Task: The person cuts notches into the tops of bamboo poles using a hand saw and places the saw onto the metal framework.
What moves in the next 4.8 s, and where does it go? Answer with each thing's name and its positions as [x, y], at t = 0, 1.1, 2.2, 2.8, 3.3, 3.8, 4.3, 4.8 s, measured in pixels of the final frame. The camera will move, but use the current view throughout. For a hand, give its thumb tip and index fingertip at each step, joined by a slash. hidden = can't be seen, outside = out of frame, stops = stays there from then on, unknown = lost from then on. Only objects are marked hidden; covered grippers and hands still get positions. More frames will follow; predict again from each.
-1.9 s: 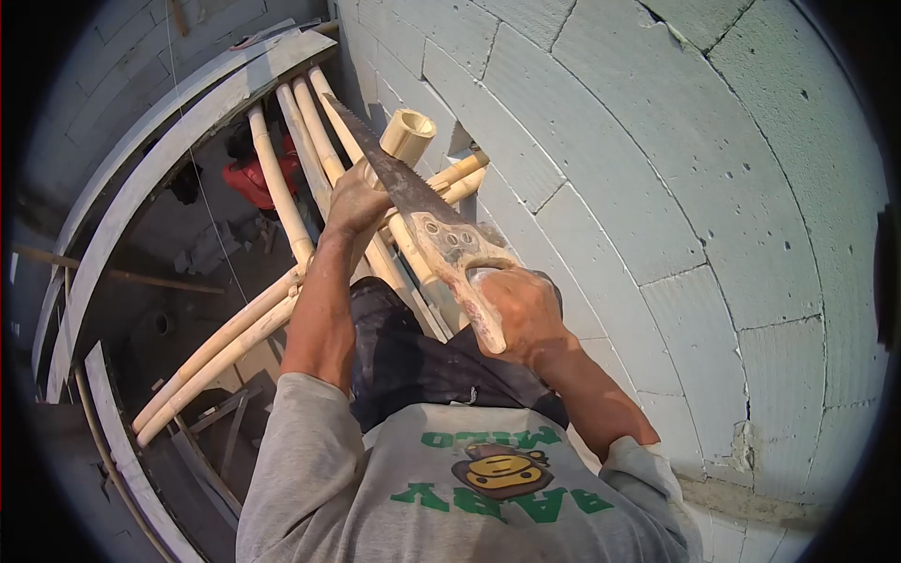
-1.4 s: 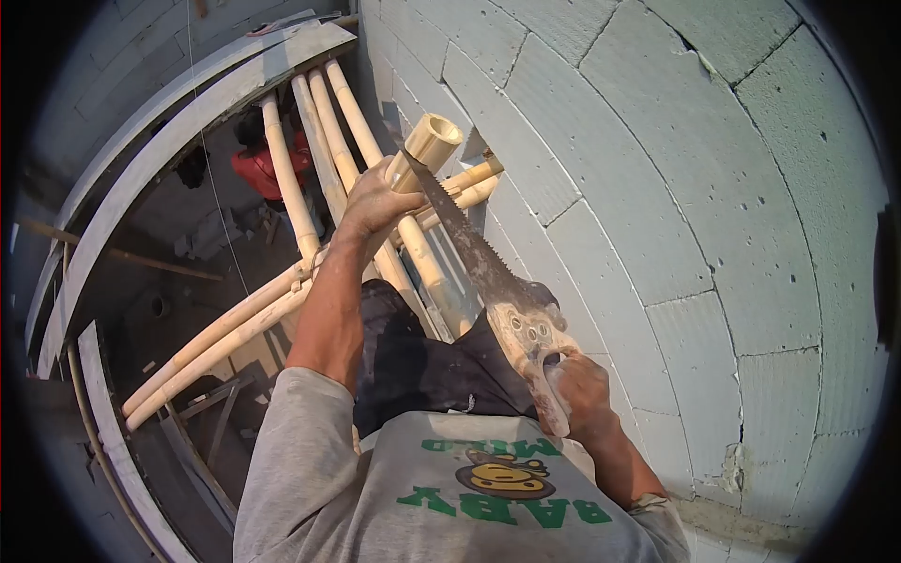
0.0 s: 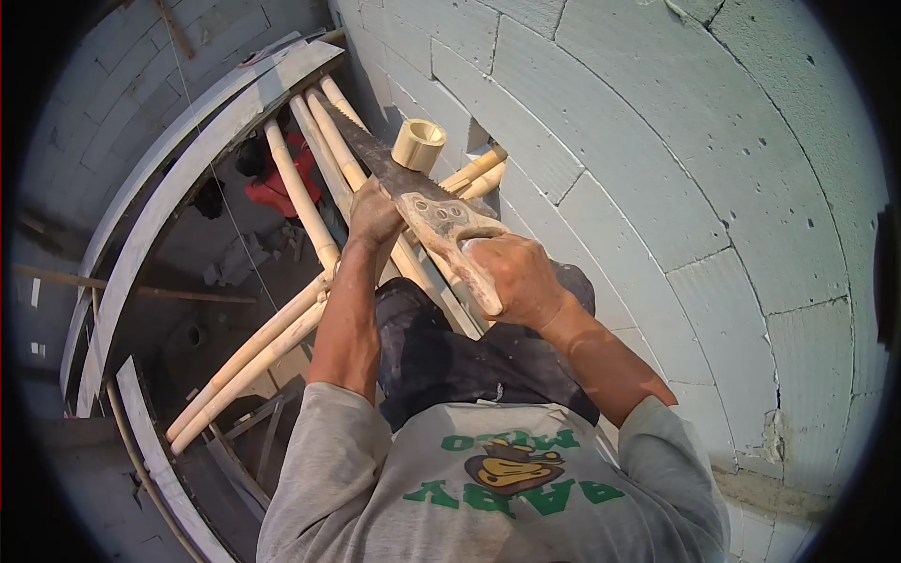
hand saw with wooden handle: [412, 193] [478, 258] [391, 188] [376, 185] [396, 209] [408, 216] [418, 235] [419, 235]
long bamboo pole with notched end: [390, 200] [394, 205] [393, 218] [391, 232] [392, 234] [391, 232] [394, 236] [386, 283]
left hand: [424, 202]/[403, 175] [423, 205]/[407, 181] [421, 216]/[411, 196] [407, 216]/[400, 208] [406, 228]/[402, 223] [389, 242]/[384, 241] [395, 251]/[388, 251] [412, 246]/[405, 245]
right hand: [469, 282]/[480, 271] [526, 349]/[536, 335] [432, 267]/[441, 255] [393, 267]/[399, 247] [438, 297]/[455, 291] [463, 304]/[464, 288] [491, 301]/[495, 291] [480, 318]/[485, 308]

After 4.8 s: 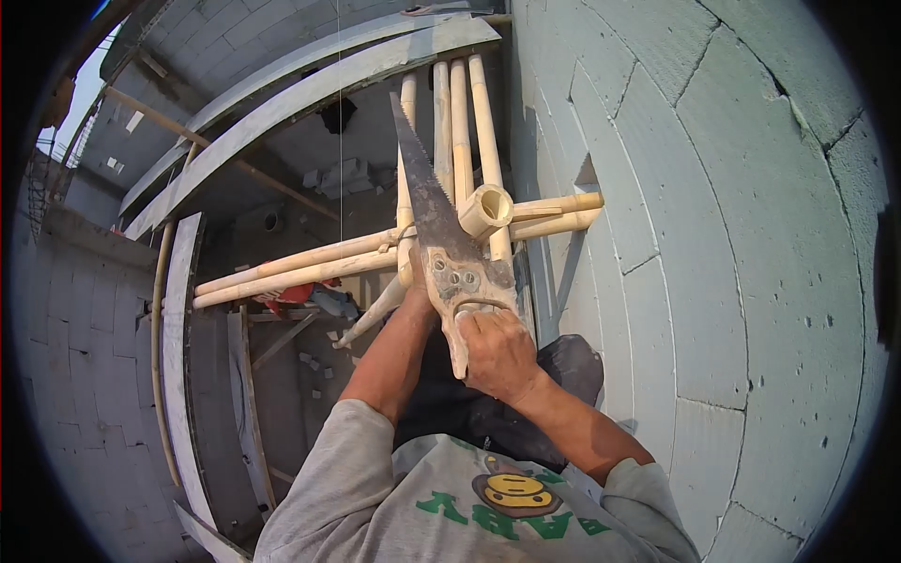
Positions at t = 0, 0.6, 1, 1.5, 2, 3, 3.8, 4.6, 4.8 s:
hand saw with wooden handle: [445, 243] [422, 204] [469, 316] [460, 267] [473, 309] [459, 263] [453, 311] [468, 288] [458, 303]
long bamboo pole with notched end: [422, 267] [435, 242] [424, 236] [419, 237] [423, 239] [431, 231] [430, 219] [436, 211] [436, 220]
left hand: [460, 248]/[456, 243] [475, 226]/[471, 215] [481, 235]/[473, 199] [473, 234]/[469, 195] [484, 229]/[462, 197] [484, 221]/[474, 192] [482, 229]/[475, 197] [483, 215]/[478, 189] [482, 224]/[471, 189]
right hand: [459, 339]/[467, 334] [416, 289]/[424, 273] [468, 420]/[479, 420] [470, 362]/[481, 366] [479, 406]/[488, 408] [467, 357]/[471, 352] [466, 412]/[472, 404] [472, 385]/[480, 380] [459, 407]/[466, 398]

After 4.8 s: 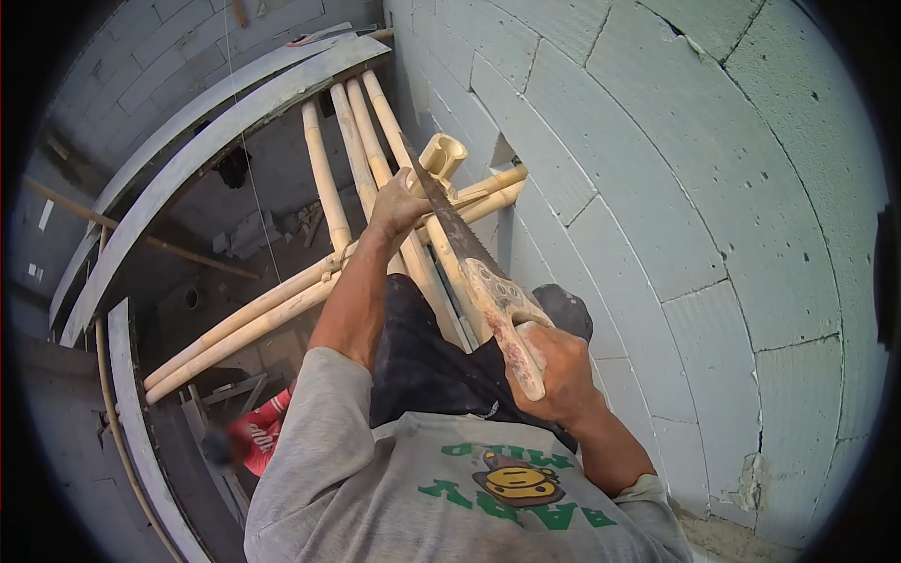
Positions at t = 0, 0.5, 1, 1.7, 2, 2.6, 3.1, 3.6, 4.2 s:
hand saw with wooden handle: [473, 258] [473, 262] [631, 293] [574, 324] [559, 329] [550, 303] [548, 312] [538, 310] [541, 314]
long bamboo pole with notched end: [394, 214] [389, 221] [394, 220] [414, 206] [410, 214] [418, 212] [412, 219] [406, 226] [401, 225]
left hand: [443, 202]/[419, 178] [446, 199]/[414, 180] [443, 199]/[423, 177] [473, 109]/[468, 149] [484, 121]/[462, 150] [446, 104]/[444, 120] [454, 142]/[426, 147] [445, 155]/[425, 140] [426, 145]/[421, 145]
right hand: [508, 361]/[515, 344] [513, 368]/[528, 363] [614, 393]/[620, 393] [581, 399]/[586, 397] [568, 397]/[573, 393] [560, 368]/[570, 373] [560, 379]/[568, 379] stops

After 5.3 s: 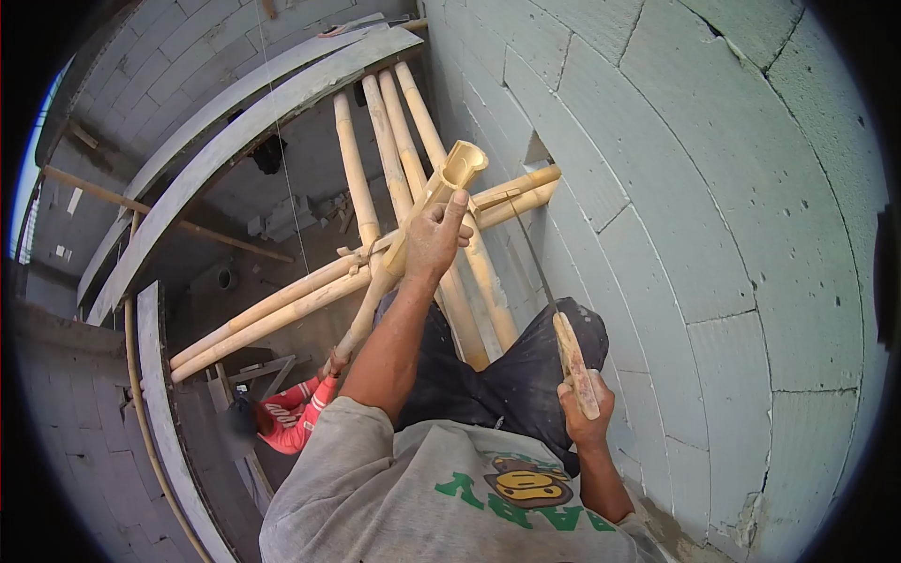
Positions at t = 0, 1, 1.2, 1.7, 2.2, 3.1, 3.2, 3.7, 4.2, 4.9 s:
hand saw with wooden handle: [558, 315] [587, 293] [501, 252] [473, 232] [461, 228] [435, 193] [426, 185] [454, 217] [504, 295] [459, 220]
long bamboo pole with notched end: [408, 235] [407, 240] [408, 230] [411, 225] stops
left hand: [460, 194]/[463, 219] [444, 240]/[430, 233] [448, 213]/[400, 171] [465, 214]/[436, 191] [463, 211]/[437, 189] [461, 206]/[436, 187] [465, 203]/[438, 184] [463, 204]/[439, 187] [454, 212]/[431, 188] [460, 209]/[431, 181]
right hand: [562, 388]/[567, 385] [582, 388]/[589, 377] [537, 343]/[545, 339] [512, 322]/[516, 308] [499, 316]/[502, 300] [474, 273]/[478, 259] [464, 264]/[468, 250] [492, 299]/[491, 288] [534, 381]/[538, 371] [500, 308]/[495, 293]

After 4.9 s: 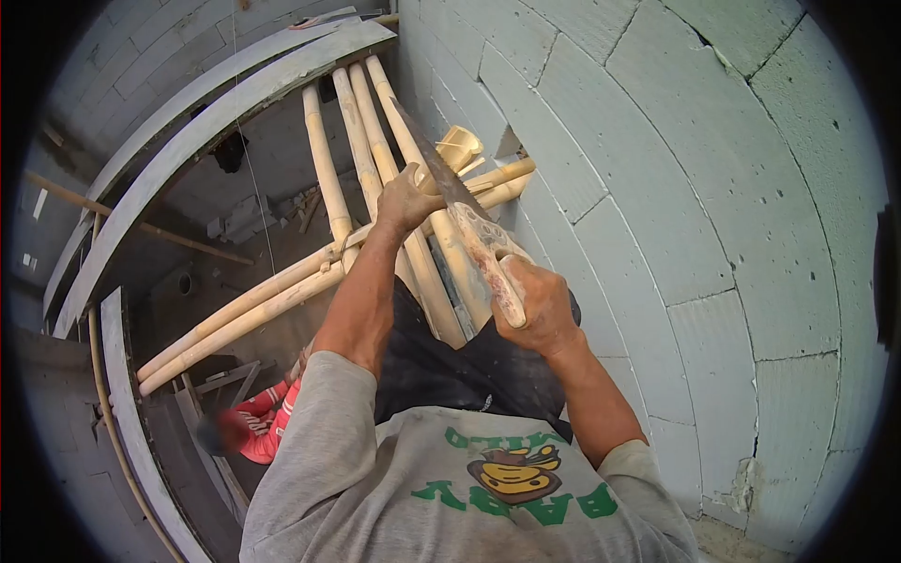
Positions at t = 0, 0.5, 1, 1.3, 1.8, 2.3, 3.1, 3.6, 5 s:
hand saw with wooden handle: [463, 204] [502, 257] [446, 182] [498, 251] [442, 176] [445, 177] [449, 180] [451, 181] [470, 213]
right hand: [506, 292]/[502, 277] [525, 325]/[527, 308] [489, 268]/[488, 254] [523, 317]/[525, 308] [484, 259]/[483, 243] [488, 262]/[494, 252] [495, 258]/[500, 251] [482, 267]/[492, 254] [497, 300]/[499, 282]

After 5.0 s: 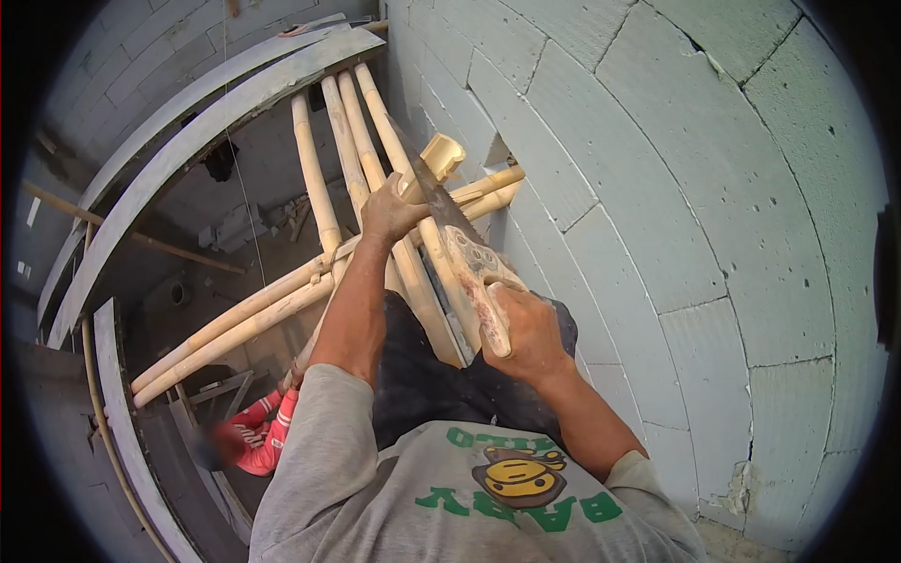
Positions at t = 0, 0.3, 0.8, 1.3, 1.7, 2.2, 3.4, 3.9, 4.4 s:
hand saw with wooden handle: [458, 229] [421, 186] [427, 195] [472, 254] [460, 230] [469, 245] [462, 242] [451, 217] [465, 230]
right hand: [486, 317]/[487, 299] [458, 279]/[461, 266] [457, 285]/[463, 267] [505, 343]/[502, 328] [496, 320]/[495, 303] [501, 334]/[502, 319] [485, 334]/[490, 311] [487, 305]/[495, 292] [495, 320]/[505, 308]

